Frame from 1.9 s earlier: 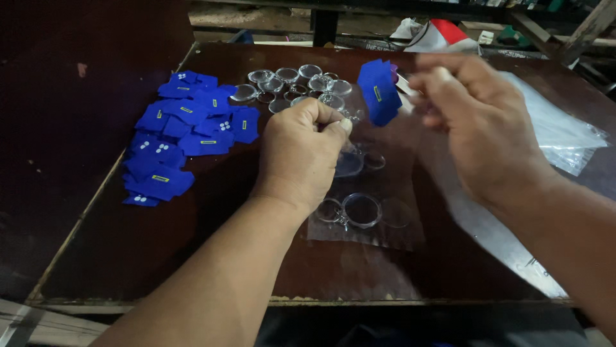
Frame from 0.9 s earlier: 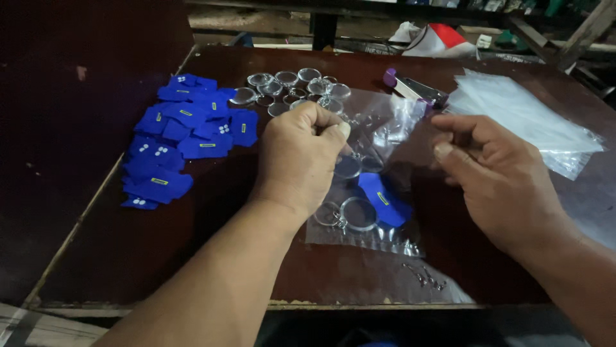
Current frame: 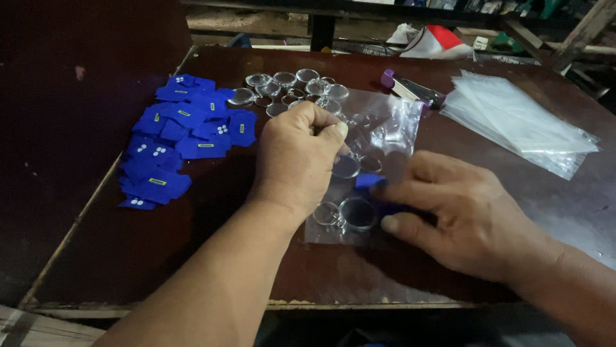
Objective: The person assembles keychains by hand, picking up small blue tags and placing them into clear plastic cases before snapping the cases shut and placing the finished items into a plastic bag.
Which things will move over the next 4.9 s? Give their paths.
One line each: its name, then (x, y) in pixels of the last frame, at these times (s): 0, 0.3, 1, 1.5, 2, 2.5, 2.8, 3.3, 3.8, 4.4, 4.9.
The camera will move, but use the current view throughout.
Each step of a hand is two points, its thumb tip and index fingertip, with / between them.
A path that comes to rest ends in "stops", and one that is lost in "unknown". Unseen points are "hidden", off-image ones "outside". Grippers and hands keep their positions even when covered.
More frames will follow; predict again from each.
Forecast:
blue tag with yellow label: (375, 189) (409, 195) (440, 169) (427, 84) (428, 86) (420, 94) (410, 70) (401, 66) (399, 54) (397, 46) (379, 62)
right hand: (385, 224)/(376, 194) (394, 209)/(398, 188) (420, 174)/(422, 135) (402, 90)/(411, 75) (413, 91)/(419, 78) (424, 106)/(418, 73) (424, 74)/(421, 57) (416, 73)/(421, 56) (409, 67)/(418, 54) (410, 50)/(408, 45) (399, 58)/(395, 53)

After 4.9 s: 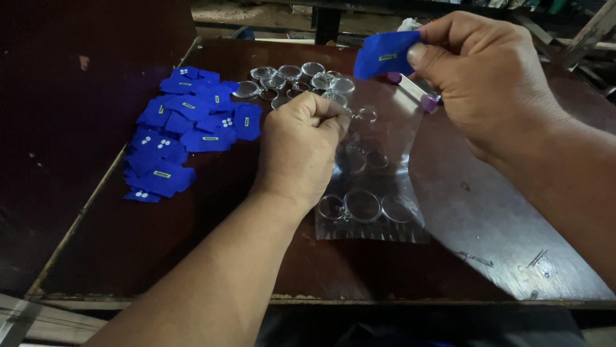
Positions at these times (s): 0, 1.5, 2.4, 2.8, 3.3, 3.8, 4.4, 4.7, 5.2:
blue tag with yellow label: (387, 55) (372, 85) (384, 60) (376, 71) (375, 68) (368, 94) (360, 124) (360, 124) (373, 149)
right hand: (408, 51)/(403, 46) (394, 78)/(392, 84) (405, 55)/(404, 61) (398, 73)/(393, 78) (397, 72)/(397, 71) (435, 49)/(403, 67) (418, 130)/(393, 125) (380, 141)/(361, 124) (389, 148)/(382, 146)

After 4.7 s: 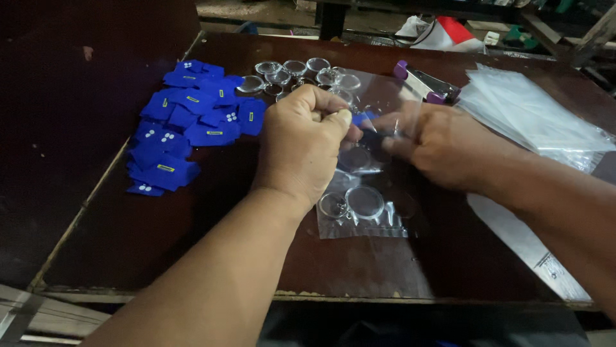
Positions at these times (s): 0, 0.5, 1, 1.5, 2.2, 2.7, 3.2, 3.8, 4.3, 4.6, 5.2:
blue tag with yellow label: (364, 120) (379, 147) (389, 145) (440, 125) (407, 38) (392, 59) (389, 89) (416, 210) (421, 214) (413, 191) (433, 159)
right hand: (385, 139)/(366, 122) (395, 146)/(387, 144) (398, 139)/(412, 139) (424, 136)/(433, 111) (423, 43)/(433, 45) (406, 65)/(414, 70) (409, 74)/(414, 74) (436, 87)/(414, 83) (401, 198)/(408, 187) (427, 174)/(428, 158) (441, 172)/(440, 163)

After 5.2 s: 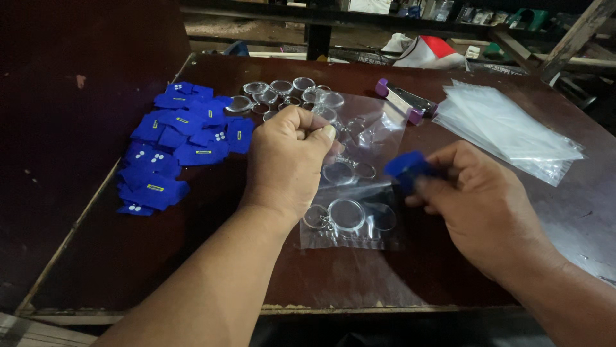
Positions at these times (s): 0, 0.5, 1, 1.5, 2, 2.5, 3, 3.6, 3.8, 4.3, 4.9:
blue tag with yellow label: (410, 173) (436, 105) (396, 61) (371, 73) (373, 61) (365, 91) (359, 95) (373, 75) (380, 63) (379, 68) (376, 74)
left hand: (331, 130)/(331, 132) (332, 129)/(332, 132) (329, 131)/(330, 133) (334, 131)/(334, 131) (336, 133)/(333, 129) (332, 131)/(333, 133) (342, 123)/(331, 138) (333, 127)/(329, 142) stops
right hand: (419, 184)/(417, 176) (436, 123)/(433, 116) (390, 78)/(397, 76) (372, 87)/(373, 88) (375, 69)/(375, 73) (372, 102)/(368, 101) (367, 108)/(361, 106) (384, 78)/(378, 82) (390, 65)/(383, 76) (390, 68)/(380, 80) (381, 83)/(373, 81)

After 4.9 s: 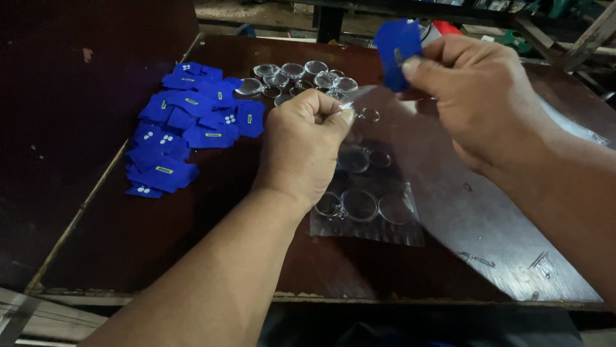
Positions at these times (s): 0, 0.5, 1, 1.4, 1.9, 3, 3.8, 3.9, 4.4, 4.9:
blue tag with yellow label: (398, 54) (409, 47) (404, 56) (416, 57) (418, 41) (370, 91) (374, 67) (388, 56) (384, 100) (372, 100)
clear plastic bag containing a keychain: (369, 164) (370, 164) (369, 164) (368, 160) (368, 162) (368, 165) (381, 104) (392, 94) (398, 80) (392, 88)
left hand: (351, 113)/(348, 124) (351, 110)/(349, 127) (350, 105)/(347, 127) (350, 106)/(350, 115) (348, 103)/(348, 122) (353, 97)/(348, 112) (361, 146)/(365, 118) (373, 147)/(366, 123) (386, 129)/(356, 123) (383, 125)/(374, 113)
right hand: (403, 65)/(393, 63) (415, 57)/(408, 63) (411, 65)/(412, 70) (410, 85)/(405, 92) (417, 62)/(409, 70) (407, 90)/(396, 102) (441, 34)/(436, 43) (448, 23)/(453, 28) (444, 13)/(446, 19) (409, 82)/(412, 92)

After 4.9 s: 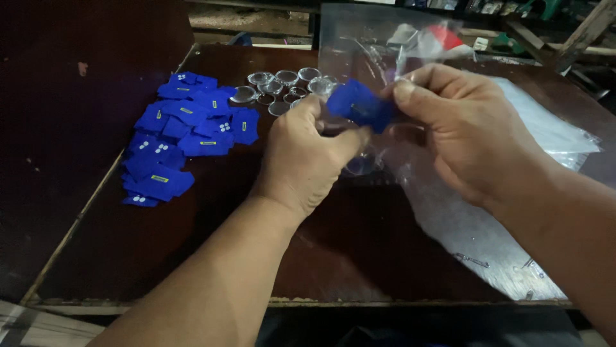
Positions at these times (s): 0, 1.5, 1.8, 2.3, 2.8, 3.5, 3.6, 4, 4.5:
blue tag with yellow label: (361, 106) (368, 101) (365, 111) (353, 134) (369, 141) (370, 125) (372, 131) (356, 129) (374, 144)
clear plastic bag containing a keychain: (380, 94) (390, 88) (385, 91) (359, 129) (372, 123) (378, 100) (381, 98) (377, 108) (383, 107)
left hand: (373, 130)/(364, 119) (355, 103)/(349, 121) (371, 108)/(350, 139) (336, 115)/(338, 120) (362, 88)/(375, 90) (353, 57)/(370, 73) (361, 62)/(380, 77) (347, 65)/(361, 72) (360, 126)/(362, 137)
right hand: (396, 88)/(399, 98) (419, 61)/(411, 69) (408, 80)/(414, 86) (398, 144)/(387, 132) (426, 123)/(415, 118) (466, 105)/(410, 111) (464, 105)/(413, 113) (458, 110)/(403, 114) (400, 142)/(390, 141)

